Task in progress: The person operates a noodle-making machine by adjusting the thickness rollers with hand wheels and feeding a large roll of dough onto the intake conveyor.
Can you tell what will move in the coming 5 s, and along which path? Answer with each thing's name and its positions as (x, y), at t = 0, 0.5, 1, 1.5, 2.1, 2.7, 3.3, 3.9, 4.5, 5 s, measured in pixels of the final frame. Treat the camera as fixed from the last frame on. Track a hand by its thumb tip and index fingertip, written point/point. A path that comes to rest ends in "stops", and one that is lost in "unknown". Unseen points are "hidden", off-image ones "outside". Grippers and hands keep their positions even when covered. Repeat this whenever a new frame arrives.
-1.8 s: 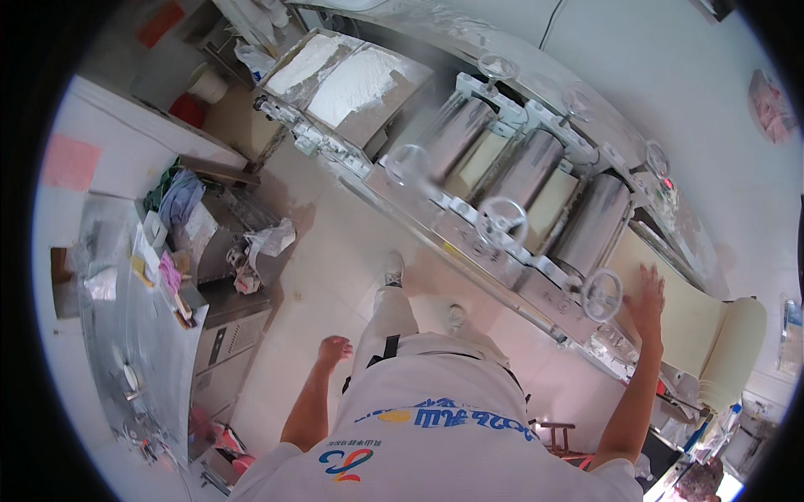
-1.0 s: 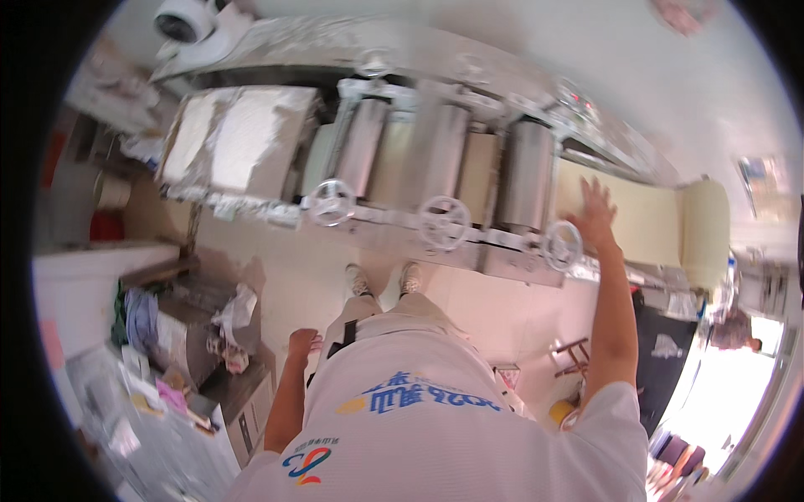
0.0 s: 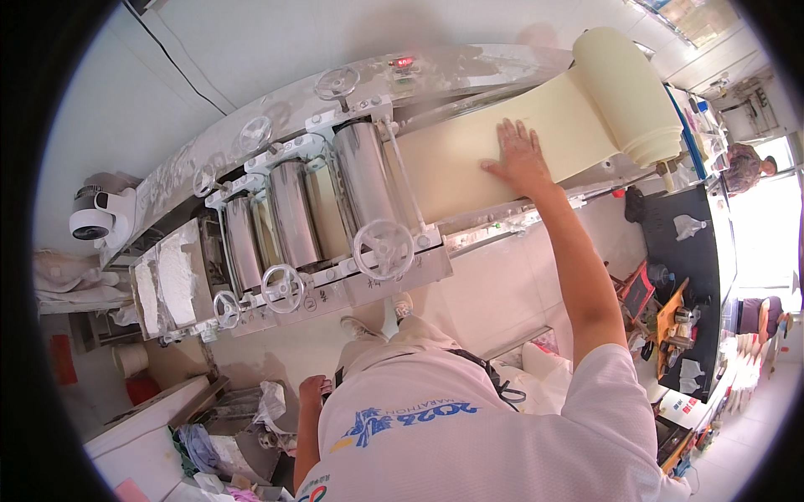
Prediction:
left hand: (324, 376)/(326, 376) (327, 374)/(330, 374) (388, 353)/(388, 348) (553, 189)/(546, 154) (552, 183)/(532, 140) (536, 172)/(514, 141) (498, 265)/(498, 258) (363, 414)/(364, 418) (291, 352)/(293, 355) (305, 371)/(305, 374)
right hand: (485, 163)/(506, 124) (497, 172)/(518, 138) (667, 198)/(673, 204) (663, 186)/(663, 186) (664, 184)/(662, 185) (599, 196)/(599, 185) (519, 164)/(514, 135) (490, 158)/(491, 133) (498, 157)/(499, 135) (491, 158)/(497, 135)

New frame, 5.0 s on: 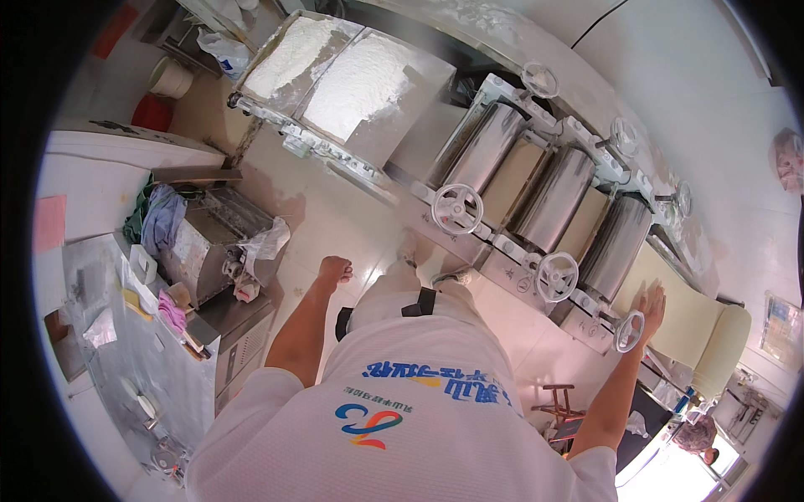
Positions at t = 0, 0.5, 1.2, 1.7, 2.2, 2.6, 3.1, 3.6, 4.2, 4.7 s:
left hand: (351, 262)/(349, 265) (364, 257)/(364, 258) (365, 254)/(363, 256) (355, 253)/(351, 256) (358, 259)/(354, 262) (362, 261)/(359, 264) (389, 277)/(384, 278) (470, 335)/(466, 330) (463, 353)/(463, 349) (472, 353)/(472, 350)
right hand: (645, 294)/(660, 286) (646, 296)/(659, 286) (646, 295)/(659, 286) (647, 293)/(657, 283) (647, 294)/(658, 284) (645, 298)/(656, 288) (647, 348)/(656, 343) (516, 352)/(518, 348) (529, 300)/(539, 297) (540, 274)/(550, 266)

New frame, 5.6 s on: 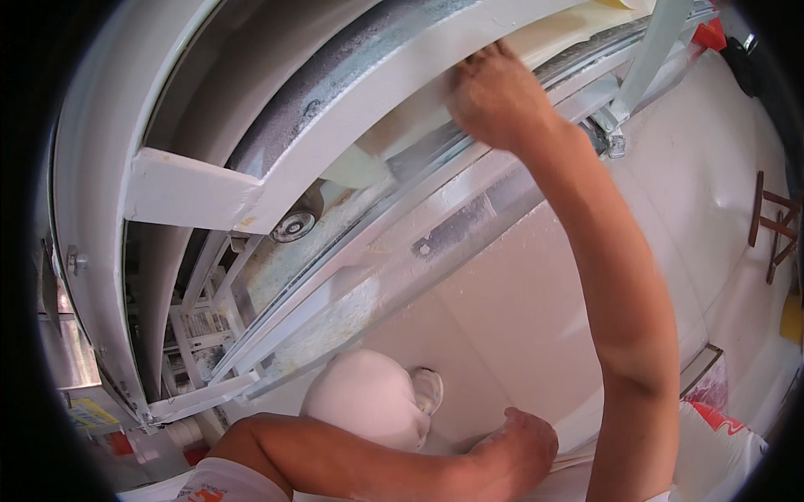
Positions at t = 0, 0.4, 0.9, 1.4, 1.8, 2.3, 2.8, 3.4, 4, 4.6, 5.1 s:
left hand: (527, 465)/(525, 445) (535, 460)/(529, 440) (504, 431)/(507, 426) (370, 481)/(367, 453) outside/(329, 478) outside/(342, 481) (665, 390)/(563, 405) (661, 382)/(575, 403) (691, 369)/(610, 381) unknown
right hand: (430, 80)/(448, 53) (616, 123)/(545, 87) (540, 342)/(557, 360) (516, 490)/(515, 489) outside (754, 166)/(727, 171) outside outside outside/(694, 6) (747, 403)/(750, 407) (788, 358)/(782, 368)

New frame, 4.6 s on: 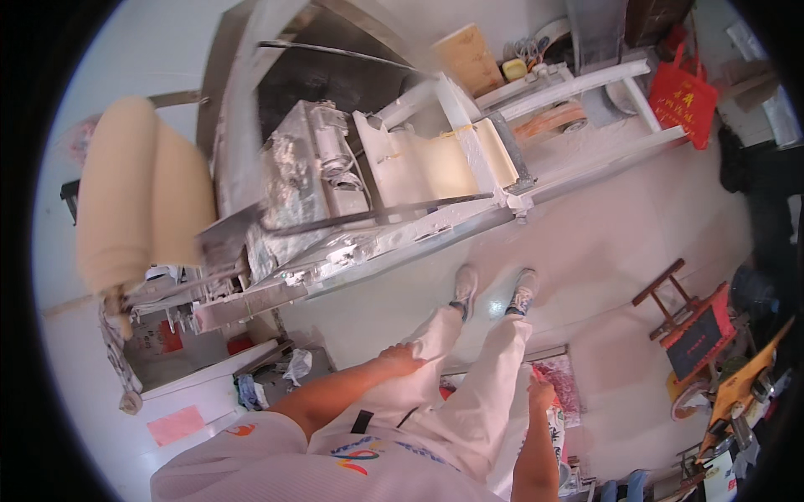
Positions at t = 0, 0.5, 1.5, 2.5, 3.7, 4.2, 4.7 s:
left hand: (423, 362)/(409, 344) (373, 383)/(373, 387) (327, 398)/(333, 398) (276, 360)/(279, 361) (266, 353)/(268, 355) (273, 353)/(274, 353) (277, 358)/(279, 358)
right hand: (531, 378)/(534, 383) (518, 360)/(521, 363) (349, 338)/(353, 339) (293, 351)/(296, 354) (294, 356)/(299, 357) (284, 365)/(289, 366) (277, 360)/(282, 361)

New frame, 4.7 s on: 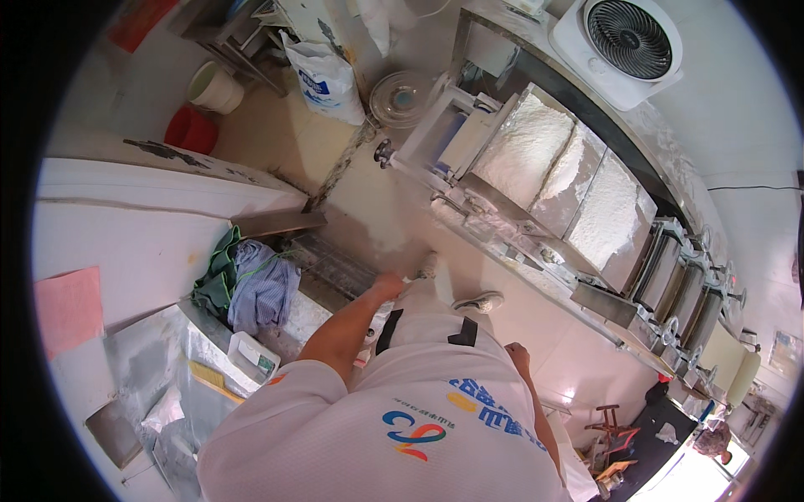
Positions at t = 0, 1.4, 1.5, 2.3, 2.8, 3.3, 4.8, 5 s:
left hand: (398, 290)/(396, 290) (390, 283)/(390, 279) (389, 282)/(388, 281) (416, 159)/(415, 167) (470, 133)/(463, 137) (419, 44)/(481, 61) (420, 96)/(455, 111) (407, 39)/(470, 43)
right hand: (505, 348)/(504, 350) (500, 347)/(499, 348) (500, 347)/(499, 349) (508, 351)/(505, 352) (480, 364)/(479, 366) (475, 348)/(474, 351) (477, 341)/(475, 343) (477, 340)/(476, 342)

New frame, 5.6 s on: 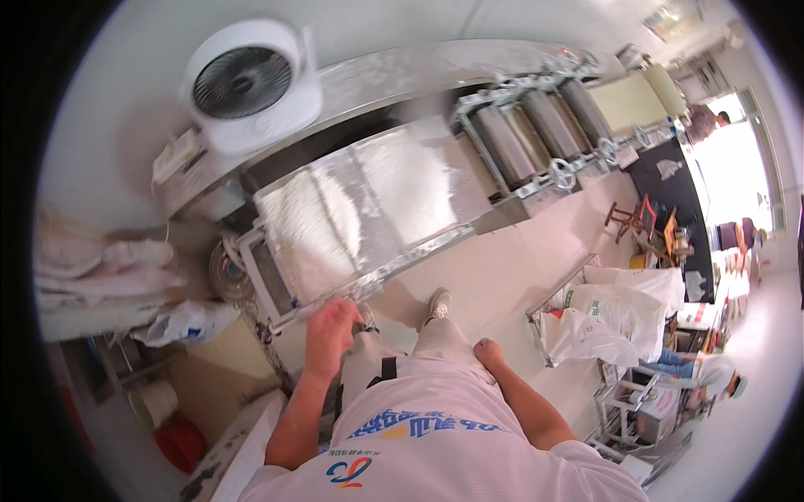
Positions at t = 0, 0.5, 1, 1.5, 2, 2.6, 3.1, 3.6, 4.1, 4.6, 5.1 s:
left hand: (358, 312)/(355, 317) (490, 306)/(482, 304) (532, 275)/(526, 275) (591, 231)/(586, 233) (583, 219)/(577, 222) (544, 214)/(549, 230) (493, 195)/(499, 209) stops
right hand: (478, 347)/(478, 348) (514, 355)/(519, 355) (551, 325)/(547, 330) (593, 292)/(591, 297) (589, 245)/(592, 247) (627, 158)/(624, 161) (626, 134)/(625, 132) stops

